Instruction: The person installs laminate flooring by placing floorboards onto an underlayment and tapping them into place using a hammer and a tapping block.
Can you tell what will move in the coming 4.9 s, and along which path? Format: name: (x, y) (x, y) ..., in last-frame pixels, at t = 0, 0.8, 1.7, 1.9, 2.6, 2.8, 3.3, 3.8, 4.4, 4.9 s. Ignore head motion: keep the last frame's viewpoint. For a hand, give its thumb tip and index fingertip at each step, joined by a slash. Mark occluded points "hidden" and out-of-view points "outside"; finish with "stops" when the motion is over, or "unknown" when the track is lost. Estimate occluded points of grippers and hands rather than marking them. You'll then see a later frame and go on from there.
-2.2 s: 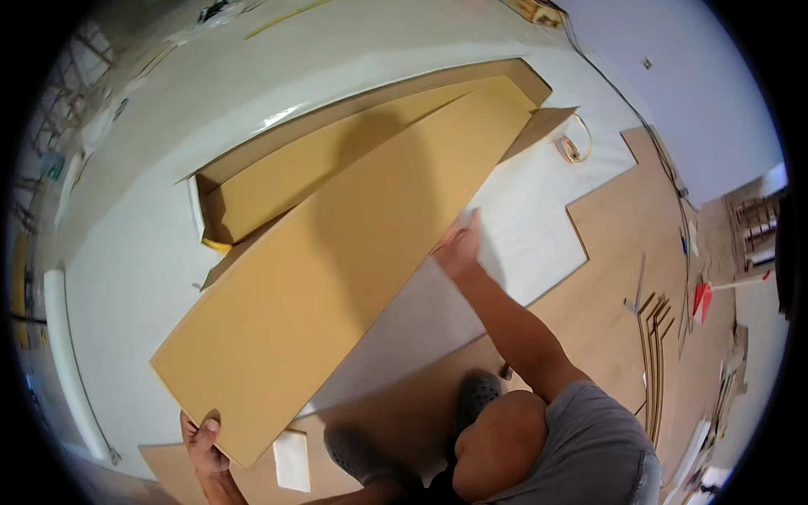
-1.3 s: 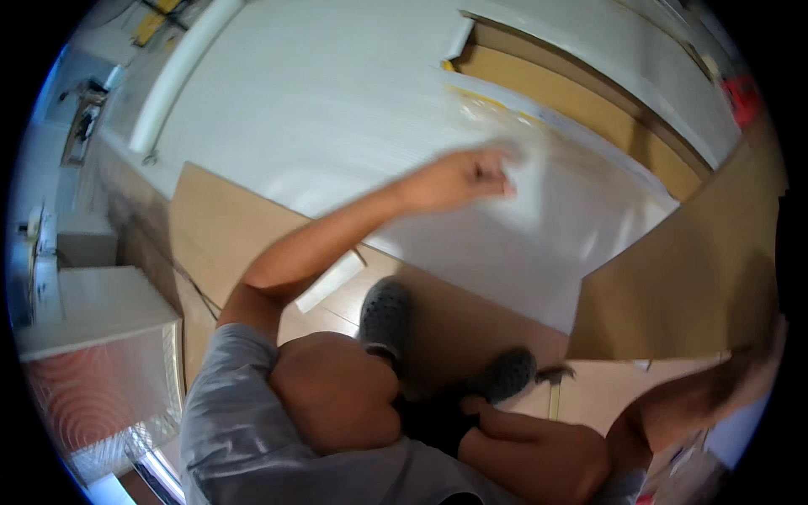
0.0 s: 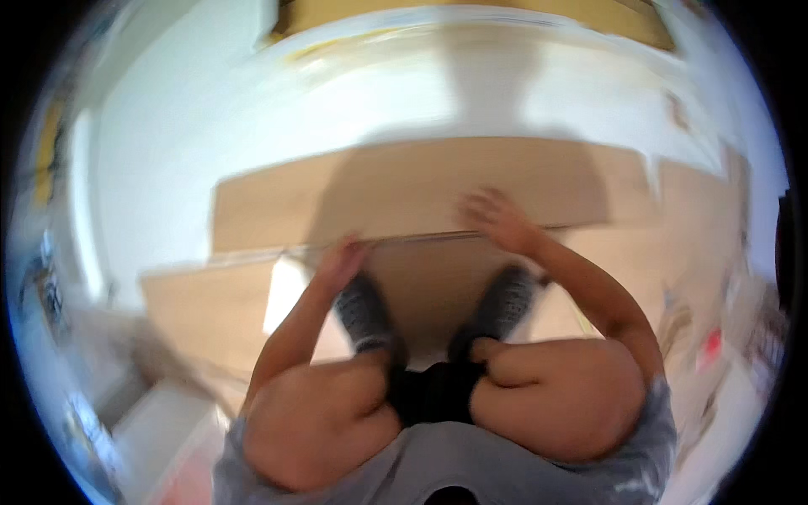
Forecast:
wood laminate floorboard: (429, 189) (419, 186) (479, 182) (478, 177) (468, 165) (507, 171) (509, 173) (509, 172) (494, 176) (454, 181)
left hand: (353, 233)/(367, 231) (304, 290)/(277, 263) (319, 175)/(323, 140) (327, 163)/(321, 146) (313, 130)/(305, 143) (313, 129)/(304, 143) (318, 132)/(309, 149) (314, 136)/(304, 152) (311, 145)/(305, 150) (330, 150)/(314, 157)
right hand: (483, 233)/(461, 215) (489, 230)/(465, 207) (531, 144)/(536, 137) (525, 136)/(534, 134) (618, 180)/(618, 179) (639, 219)/(634, 219) (641, 215)/(636, 216) (643, 220)/(639, 221) (625, 175)/(634, 167) (576, 136)/(587, 142)

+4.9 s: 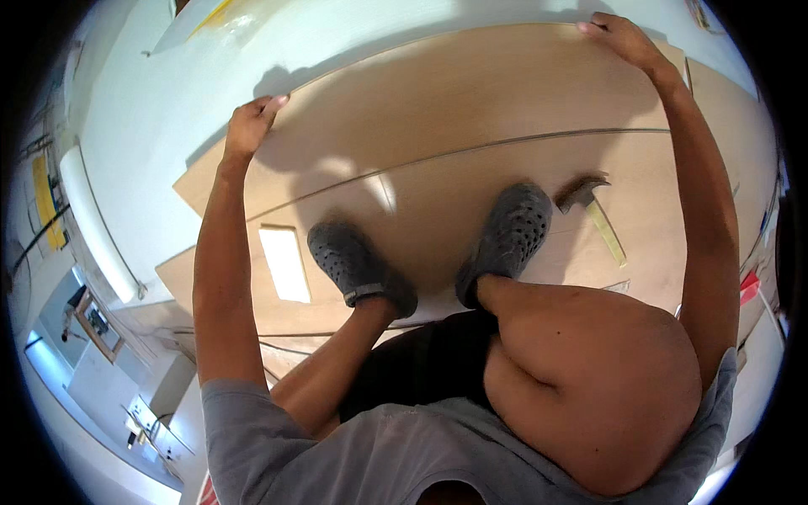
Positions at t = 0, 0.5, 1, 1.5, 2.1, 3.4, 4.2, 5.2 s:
wood laminate floorboard: (436, 95) (423, 100) (421, 106) (433, 103) (395, 116) (521, 75) (407, 100) (433, 96)
white tapping block: (284, 264) (284, 264) (284, 264) (284, 264) (284, 264) (284, 264) (284, 264) (320, 87)
left hand: (286, 98)/(276, 109) (280, 105)/(271, 111) (215, 144)/(217, 147) (225, 148)/(221, 148) (298, 92)/(292, 103) (276, 100)/(276, 119) (286, 121)/(265, 111) (322, 122)/(302, 66)
right hand: (582, 25)/(599, 32) (586, 28)/(599, 18) (468, 41)/(491, 40) (514, 40)/(523, 41) (596, 24)/(603, 31) (592, 23)/(597, 42) (611, 41)/(615, 33) (600, 211)/(605, 208)

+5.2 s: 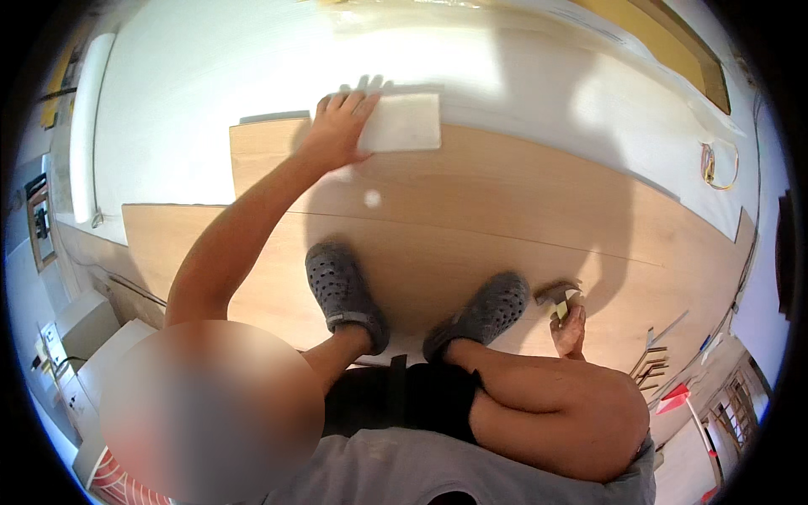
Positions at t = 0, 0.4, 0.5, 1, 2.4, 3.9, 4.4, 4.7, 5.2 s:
white tapping block: (381, 122) (435, 99) (437, 97) (440, 98) (439, 99) (330, 99) (335, 98) (424, 101) (591, 138)
claw hammer with yellow handle: (563, 311) (566, 311) (569, 302) (572, 94) (482, 48) hidden (381, 42) (496, 51) (647, 112)
left hand: (363, 153)/(375, 93) (408, 120)/(431, 67) (412, 120)/(436, 68) (409, 119)/(408, 57) (414, 123)/(398, 64) (303, 121)/(290, 68) (307, 122)/(298, 70) (390, 121)/(376, 66) (564, 154)/(555, 99)
right hand: (559, 312)/(563, 310) (562, 319)/(567, 315) (565, 310)/(572, 308) (571, 111)/(580, 110) (508, 56)/(505, 45) (393, 32)/(403, 26) (415, 47)/(423, 42) (527, 62)/(532, 58) (660, 121)/(657, 115)

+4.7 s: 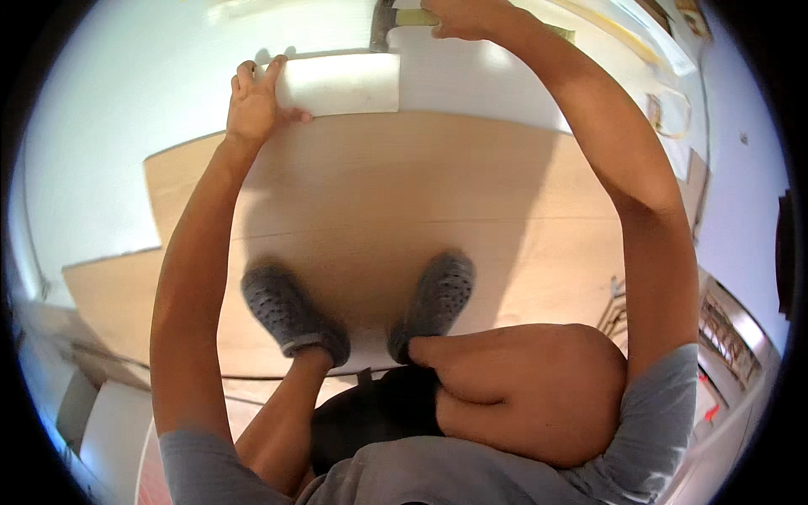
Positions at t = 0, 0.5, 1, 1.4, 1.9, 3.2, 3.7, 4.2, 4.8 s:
white tapping block: (336, 86) (521, 99) (558, 112) (561, 113) (560, 111) (198, 198) (156, 157) (151, 168) (149, 189)
claw hammer with yellow handle: (414, 18) (583, 64) (579, 85) (574, 84) (580, 168) (583, 297) (664, 179) (502, 80) (161, 67)
left hand: (303, 114)/(281, 56) (500, 119)/(485, 62) (540, 126)/(532, 77) (542, 127)/(532, 78) (531, 124)/(554, 86) (219, 233)/(185, 202) (179, 182)/(142, 169) (172, 190)/(142, 171) (175, 180)/(148, 181)
right hand: (451, 26)/(456, 21) (605, 75)/(601, 69) (624, 71)/(620, 66) (618, 92)/(615, 89) (575, 180)/(593, 172) (569, 301)/(565, 300) (644, 192)/(650, 203) (497, 114)/(523, 106) (165, 82)/(168, 56)

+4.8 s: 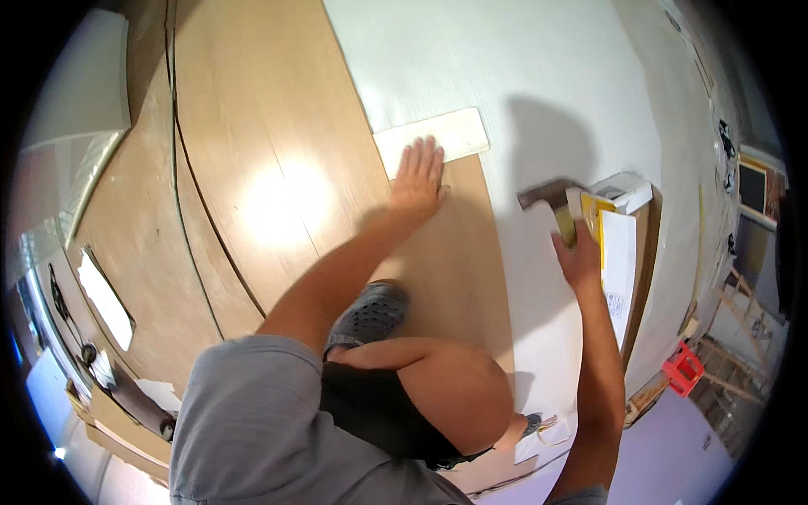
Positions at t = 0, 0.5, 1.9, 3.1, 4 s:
white tapping block: (431, 141) (426, 141) (424, 140) (451, 139) (453, 179)
claw hammer with yellow handle: (563, 220) (435, 23) (424, 89) (494, 195) (430, 458)
left hand: (445, 180)/(442, 145) (452, 194)/(444, 163) (449, 186)/(445, 165) (438, 191)/(435, 168) (430, 156)/(463, 132)
right hand: (554, 230)/(568, 224) (442, 46)/(451, 42) (450, 81)/(452, 74) (478, 218)/(482, 204) (415, 443)/(408, 447)

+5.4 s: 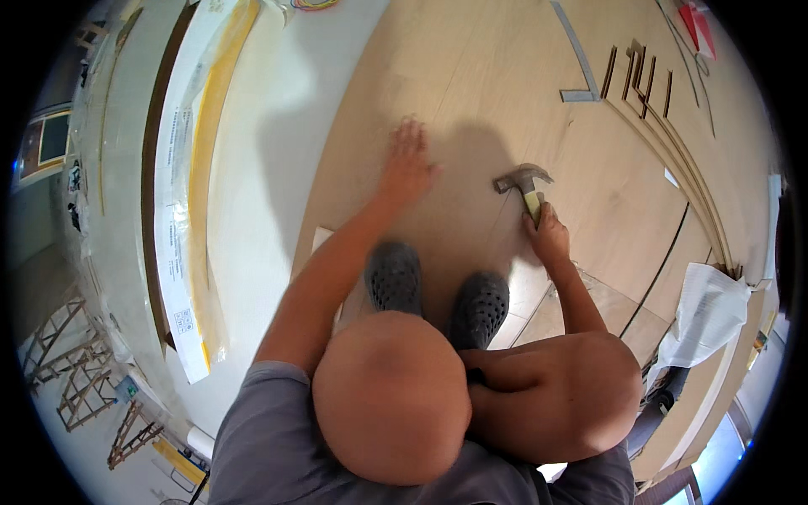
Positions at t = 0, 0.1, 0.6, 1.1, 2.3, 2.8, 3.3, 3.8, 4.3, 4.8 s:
claw hammer with yellow handle: (532, 202) (533, 202) (539, 197) (616, 100) outside outside outside outside hidden hidden
bundle of colored wires: (313, 5) (313, 5) (313, 5) (313, 5) (313, 5) outside outside (150, 5) stops
wood laminate floorboard: hidden hidden hidden hidden (185, 134) (185, 134) (185, 134) (185, 134) (224, 158) (184, 148)
left hand: (442, 174)/(431, 137) (471, 196)/(473, 158) (387, 148)/(382, 116) (400, 105)/(395, 76) (386, 112)/(384, 92) (309, 48)/(285, 39) (314, 28)/(293, 23) (317, 30)/(305, 24) (317, 27)/(307, 20) (316, 23)/(301, 16)
right hand: (527, 217)/(542, 200) (528, 218)/(543, 200) (545, 215)/(554, 205) (617, 116)/(627, 116) outside outside outside (210, 3)/(205, 14) (246, 31)/(253, 29) (197, 4)/(206, 4)

